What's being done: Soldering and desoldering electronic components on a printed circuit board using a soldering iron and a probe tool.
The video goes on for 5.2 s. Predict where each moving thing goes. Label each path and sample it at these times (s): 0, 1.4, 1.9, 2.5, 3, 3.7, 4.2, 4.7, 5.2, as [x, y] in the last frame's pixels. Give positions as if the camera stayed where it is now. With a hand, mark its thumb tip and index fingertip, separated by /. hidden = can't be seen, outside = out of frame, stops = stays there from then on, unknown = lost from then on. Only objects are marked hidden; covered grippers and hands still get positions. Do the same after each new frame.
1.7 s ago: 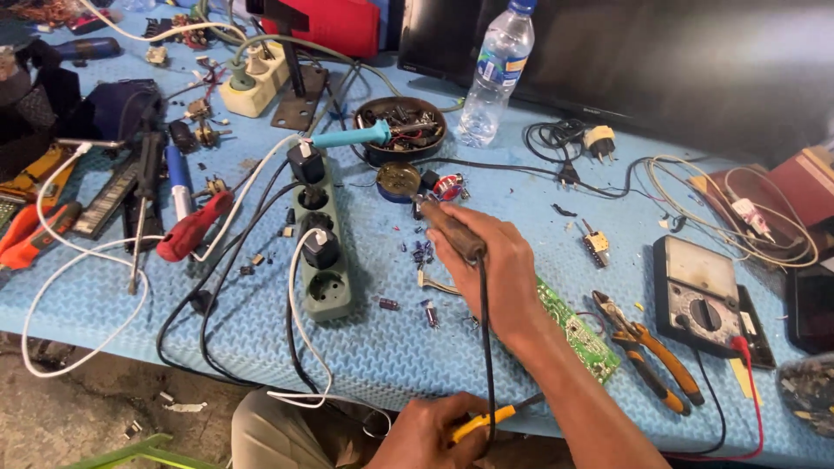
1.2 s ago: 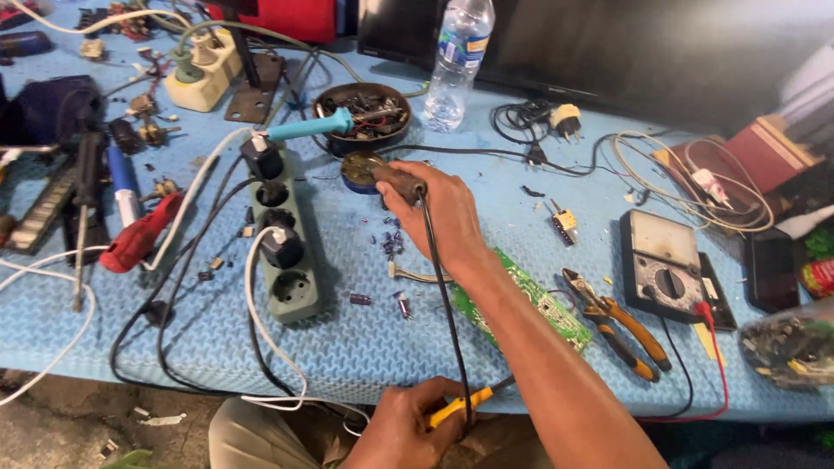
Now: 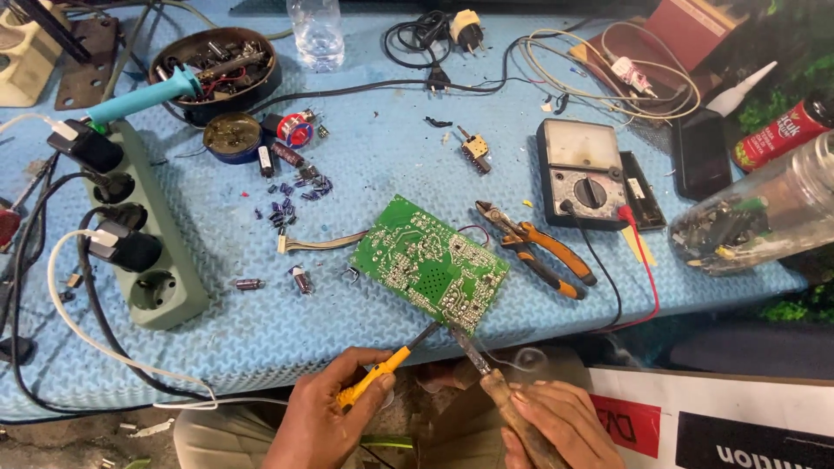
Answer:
wooden-handled soldering iron: [499, 388] [497, 392] [498, 392] [508, 396] [494, 398] [485, 401] stops
yellow-handled screwdriver probe: [383, 370] [385, 369] [386, 370] [386, 370] [387, 370] [387, 371] [389, 371] [399, 370] [404, 364]
left hand: [387, 378]/[391, 366] [390, 379]/[393, 367] [392, 380]/[393, 369] [392, 381]/[393, 369] [392, 381]/[393, 368] [393, 382]/[393, 369] [395, 384]/[392, 367] [405, 383]/[395, 356] [407, 381]/[397, 358]
right hand: [511, 425]/[516, 396] [506, 424]/[511, 402] [508, 424]/[512, 403] [525, 433]/[529, 402] [502, 436]/[511, 409] [483, 442]/[499, 413] stops

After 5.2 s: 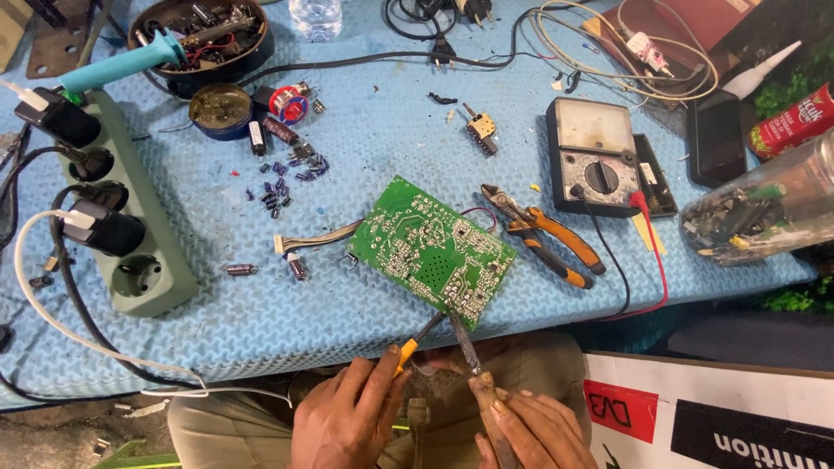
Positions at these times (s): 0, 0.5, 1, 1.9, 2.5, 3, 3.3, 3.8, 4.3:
wooden-handled soldering iron: [485, 391] [484, 388] [487, 386] [494, 380] [494, 386] [515, 395] [503, 398] [485, 358] [262, 178]
left hand: [405, 373]/[395, 349] [405, 381]/[394, 347] [405, 380]/[392, 343] [397, 381]/[382, 337] [400, 378]/[385, 345] [402, 377]/[389, 334] [396, 380]/[387, 333] [400, 375]/[401, 340] [388, 375]/[396, 373]
right hand: [484, 436]/[497, 402] [483, 434]/[496, 399] [488, 432]/[498, 397] [501, 417]/[509, 392] [503, 420]/[507, 399] [518, 435]/[534, 407] [504, 442]/[520, 414] [489, 405]/[512, 374] [255, 213]/[248, 151]

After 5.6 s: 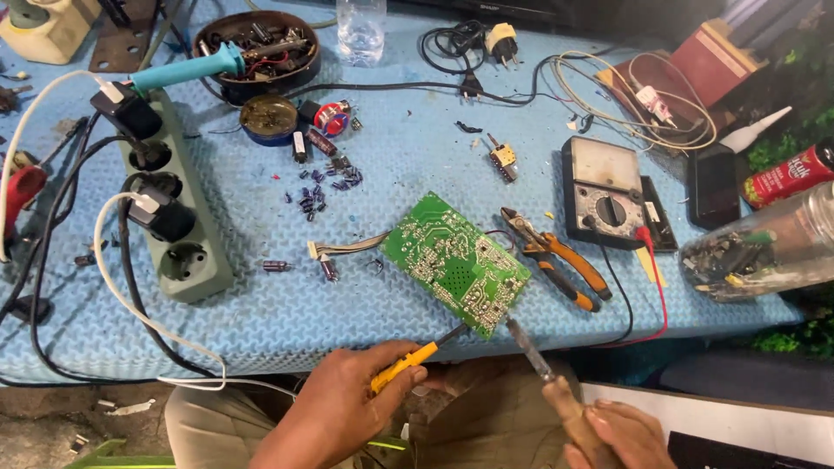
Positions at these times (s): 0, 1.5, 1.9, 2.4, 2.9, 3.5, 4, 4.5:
wooden-handled soldering iron: [562, 397] [525, 394] [528, 399] [526, 395] [523, 401] stops
right hand: [570, 439]/[574, 400] [531, 433]/[546, 409] [531, 436]/[547, 414] [531, 428]/[542, 411] [529, 433]/[543, 412] [530, 438]/[540, 409] [527, 438]/[544, 413] [524, 442]/[544, 415]

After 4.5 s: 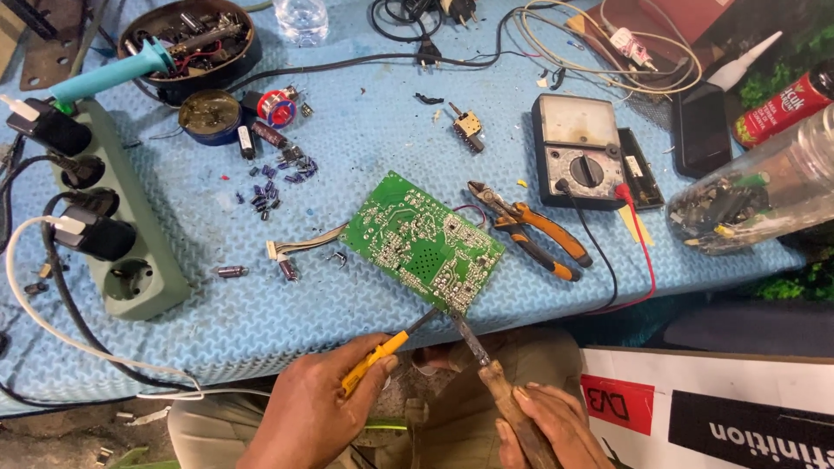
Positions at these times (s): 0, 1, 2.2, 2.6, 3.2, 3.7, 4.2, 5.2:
wooden-handled soldering iron: [496, 380] [496, 390] [478, 390] [474, 395] [468, 393] [470, 395] [481, 396] [491, 387]
right hand: [505, 423]/[523, 393] [501, 425]/[519, 400] [475, 434]/[495, 411] [463, 440]/[485, 416] [456, 439]/[477, 408] [461, 438]/[477, 410] [479, 441]/[495, 416] [496, 428]/[512, 403]

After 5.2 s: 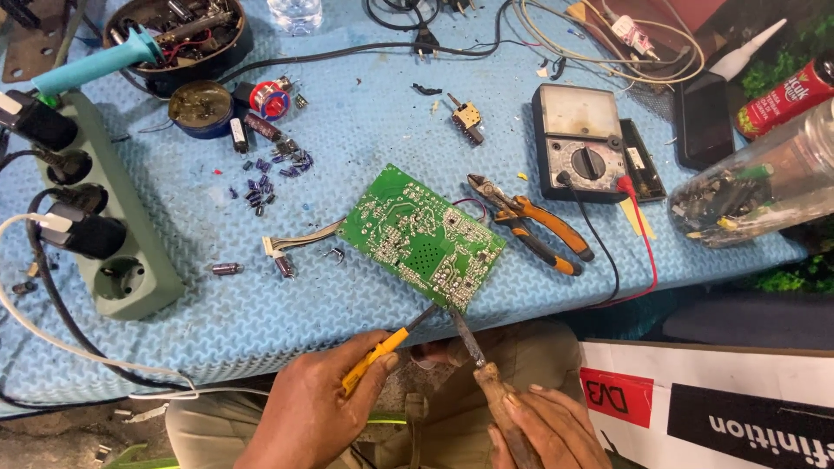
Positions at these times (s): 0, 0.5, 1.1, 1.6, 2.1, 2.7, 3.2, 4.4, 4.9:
yellow-handled screwdriver probe: [382, 350] [382, 349] [383, 351] [383, 350] [383, 350] [388, 348] [392, 338] [401, 340] [399, 342]
left hand: [386, 366]/[391, 337] [385, 365]/[391, 337] [386, 365]/[392, 337] [386, 365]/[391, 335] [386, 365]/[391, 335] [390, 367]/[389, 328] stops

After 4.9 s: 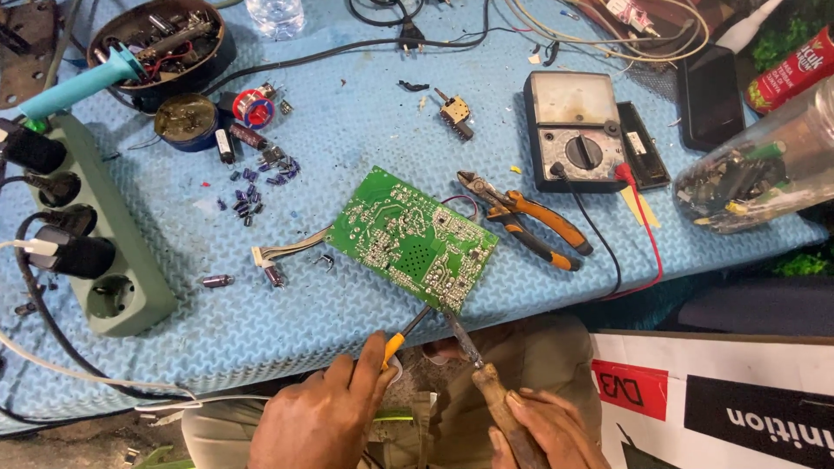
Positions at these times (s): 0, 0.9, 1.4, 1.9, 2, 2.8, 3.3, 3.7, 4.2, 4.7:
wooden-handled soldering iron: [491, 384] [481, 390] [476, 391] [463, 391] [461, 390] [478, 323] [174, 170] [147, 150] [531, 322] [508, 384]
yellow-handled screwdriver probe: [391, 348] [394, 348] [395, 349] [390, 349] [391, 348] [385, 357] [374, 362] [364, 362] [377, 366] [385, 363]
left hand: [391, 380]/[377, 334] [395, 377]/[379, 337] [395, 376]/[380, 336] [394, 377]/[378, 335] [395, 378]/[377, 335] [387, 377]/[380, 340] [368, 382]/[372, 378] [356, 380]/[367, 382] [380, 379]/[387, 356] [390, 381]/[392, 349]
right hand: [495, 428]/[515, 394] [480, 433]/[502, 412] [473, 434]/[494, 409] [455, 438]/[472, 411] [454, 436]/[469, 410] [481, 371]/[490, 324] [170, 202]/[162, 140] [138, 178]/[146, 135] [552, 334]/[533, 339] [519, 420]/[535, 395]

